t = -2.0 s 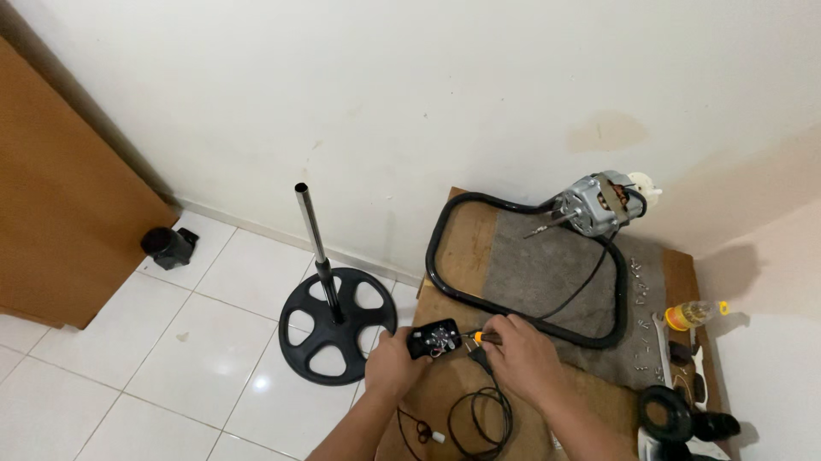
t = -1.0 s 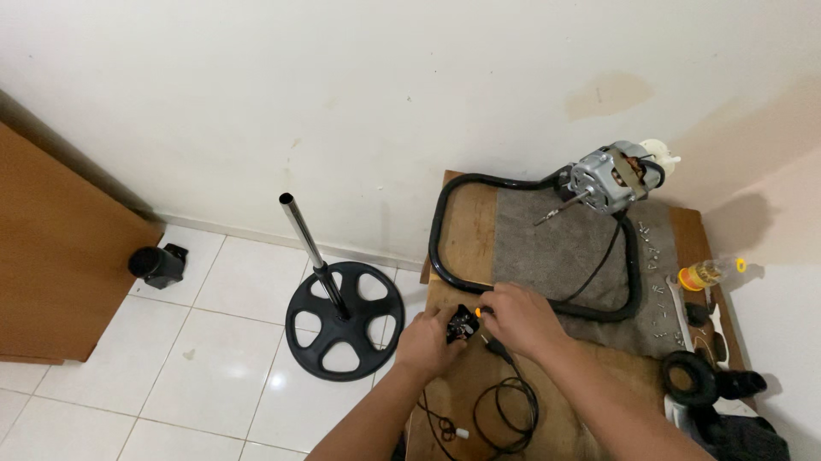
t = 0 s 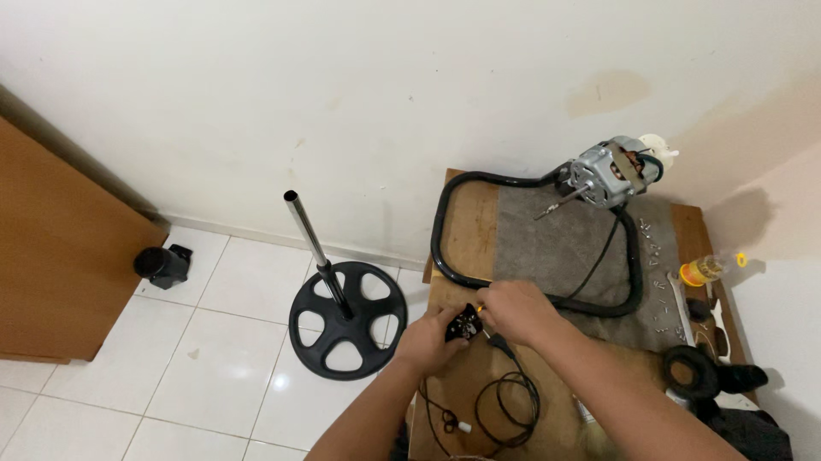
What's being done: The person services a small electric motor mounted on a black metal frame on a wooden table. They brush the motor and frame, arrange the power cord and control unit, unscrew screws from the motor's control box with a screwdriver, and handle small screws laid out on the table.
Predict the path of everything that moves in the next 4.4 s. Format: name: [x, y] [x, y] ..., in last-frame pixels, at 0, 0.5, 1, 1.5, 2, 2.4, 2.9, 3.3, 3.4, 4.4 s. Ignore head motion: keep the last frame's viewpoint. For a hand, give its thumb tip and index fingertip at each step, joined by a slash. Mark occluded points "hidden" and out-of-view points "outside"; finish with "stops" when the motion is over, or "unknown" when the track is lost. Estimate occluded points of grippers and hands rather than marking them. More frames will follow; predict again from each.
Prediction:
right hand: [482, 315]/[488, 307] [483, 315]/[480, 307] [481, 312]/[477, 307] [487, 313]/[486, 307] [476, 313]/[488, 310] [484, 312]/[493, 308] [486, 315]/[483, 303] [485, 317]/[487, 308] [486, 317]/[485, 306] [491, 329]/[489, 317]

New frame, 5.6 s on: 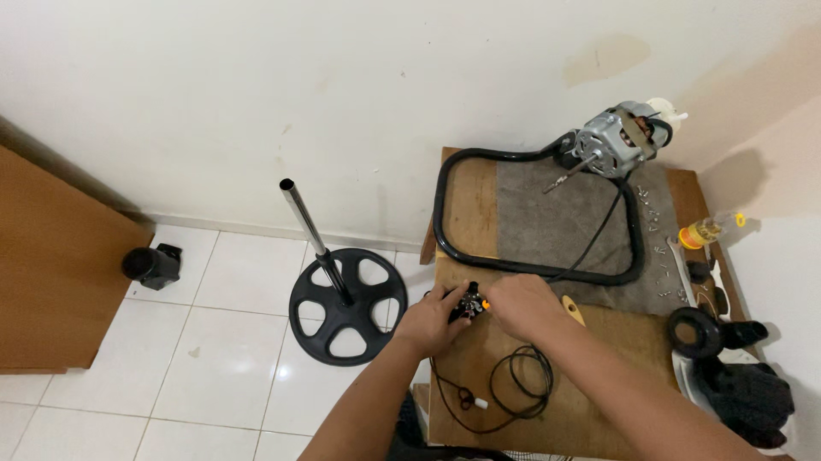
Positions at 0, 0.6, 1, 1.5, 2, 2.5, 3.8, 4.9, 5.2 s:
orange and black screwdriver: [486, 305] [493, 305] [499, 303] [479, 306] [477, 305] [477, 308] [467, 306] hidden hidden
right hand: [493, 309]/[491, 298] [491, 310]/[496, 305] [499, 310]/[497, 298] [477, 315]/[481, 302] [476, 313]/[479, 304] [477, 318]/[479, 307] [474, 311]/[478, 302] [466, 303]/[470, 300] [472, 302]/[483, 299]

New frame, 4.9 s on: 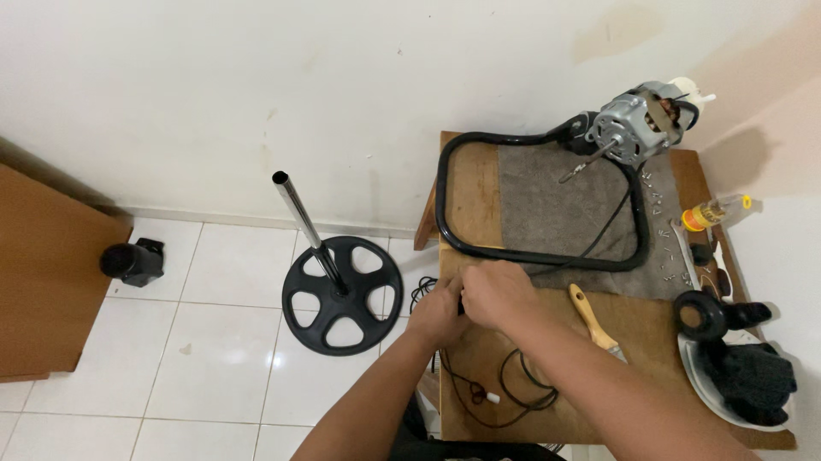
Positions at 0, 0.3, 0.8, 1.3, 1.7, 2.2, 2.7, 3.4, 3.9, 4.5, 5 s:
black fan control box: [459, 302] [471, 290] [466, 290] [463, 298] [491, 281] [568, 294] [571, 303] [571, 299] [576, 297] [519, 266] [491, 270]
orange and black screwdriver: hidden hidden [610, 321] [632, 330] [626, 326] [664, 345] stops
thin dark pull cord with white knob: [477, 392] [477, 392] [477, 392] [477, 392] [496, 384] [549, 396] [606, 409] [610, 371] [620, 374] [599, 321] [592, 319]
black power cord with plug: [527, 382] [527, 382] [527, 382] [527, 382] [527, 382] [542, 370] [553, 377] [526, 367] stops
left hand: [473, 316]/[464, 276] [476, 318]/[463, 266] [474, 308]/[445, 263] [441, 300]/[449, 300] [463, 296]/[473, 295] [540, 322]/[545, 309] [560, 329]/[556, 318] [537, 318]/[534, 319] [558, 311]/[553, 317] [523, 278]/[518, 273] [493, 284]/[486, 271]
right hand: [470, 293]/[473, 290] [476, 293]/[487, 289] [610, 325]/[613, 320] [607, 343]/[622, 329] [601, 344]/[615, 326] [599, 289]/[558, 294] [597, 306]/[571, 300] [599, 299]/[575, 280] [608, 295]/[577, 282] [576, 319]/[561, 317] [584, 315]/[568, 309]

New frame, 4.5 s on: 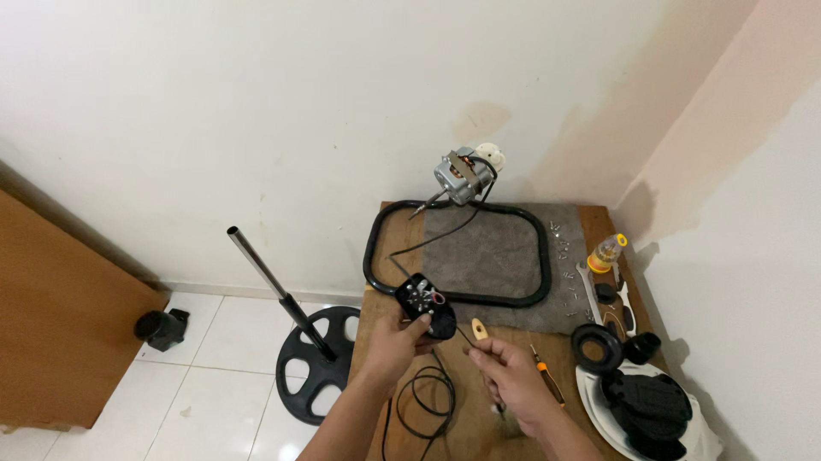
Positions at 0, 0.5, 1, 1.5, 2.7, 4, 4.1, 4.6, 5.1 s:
black fan control box: [426, 307] [404, 311] [403, 308] [402, 312] [385, 298] [428, 351] [426, 348] [418, 347] [418, 347]
thin dark pull cord with white knob: [475, 347] [477, 349] [440, 346] [440, 349] [535, 368] [569, 425] [560, 417] [517, 388] [515, 370]
left hand: [426, 316]/[429, 315] [402, 323]/[404, 315] [407, 329]/[406, 314] [416, 331]/[415, 311] [401, 302]/[397, 301] [425, 348]/[408, 313] [436, 344]/[425, 314] [510, 380]/[516, 373] [502, 362]/[504, 359]
right hand: [475, 353]/[468, 355] [485, 351]/[478, 348] [438, 340]/[438, 343] [443, 347]/[443, 349] [558, 375]/[553, 373] [588, 448]/[577, 429] [577, 435]/[568, 417] [535, 394]/[523, 383] [530, 378]/[517, 369]

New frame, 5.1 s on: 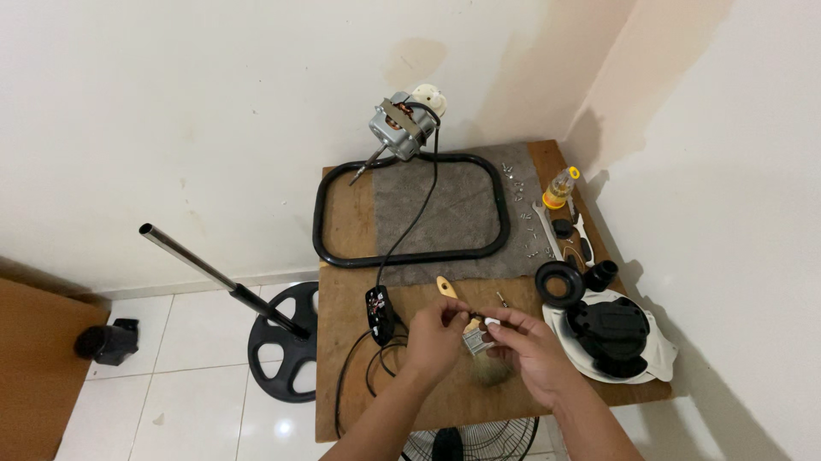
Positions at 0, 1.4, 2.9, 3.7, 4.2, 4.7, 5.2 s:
thin dark pull cord with white knob: [478, 319] [471, 324] [463, 318] [470, 324] [466, 325] [457, 318] [455, 325]
left hand: [466, 313]/[467, 309] [463, 323]/[465, 318] [450, 313]/[455, 317] [456, 327]/[452, 329] [458, 324]/[459, 324] [452, 326]/[452, 318] [451, 331]/[450, 318]
right hand: [495, 323]/[481, 316] [487, 328]/[479, 319] [475, 326]/[469, 323] [488, 318]/[480, 326] [479, 327]/[474, 325] [465, 328]/[460, 307] [458, 329]/[457, 310]

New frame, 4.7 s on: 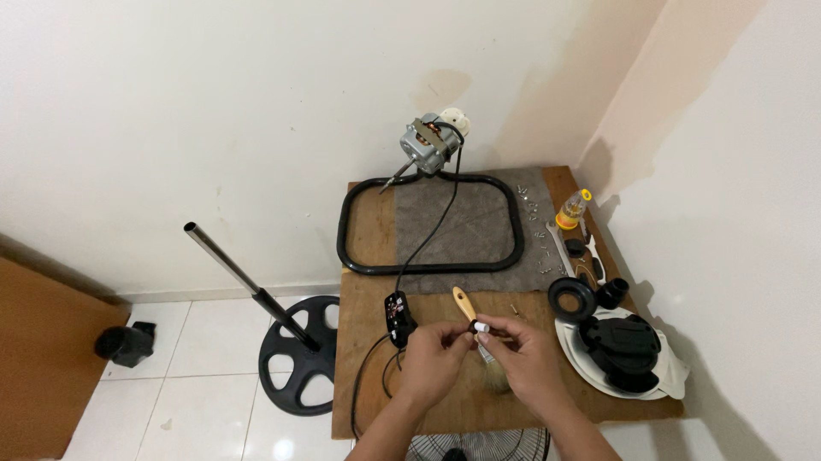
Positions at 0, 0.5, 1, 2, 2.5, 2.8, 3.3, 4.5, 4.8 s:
thin dark pull cord with white knob: [475, 328] [472, 334] [474, 329] [472, 337] [467, 341] [469, 341] [467, 339] [475, 340] [464, 341]
left hand: [469, 335]/[470, 328] [469, 338]/[468, 327] [467, 325]/[468, 326] [465, 343]/[470, 335] [460, 341]/[468, 334] [460, 344]/[465, 327] [468, 344]/[464, 334] [444, 341]/[459, 329] [457, 340]/[465, 315]
right hand: [482, 338]/[477, 318] [475, 338]/[474, 321] [482, 327]/[480, 337] [479, 339]/[490, 334] [480, 344]/[475, 337] [474, 347]/[470, 338] [476, 341]/[471, 329] [490, 338]/[480, 330] [467, 349]/[461, 337]

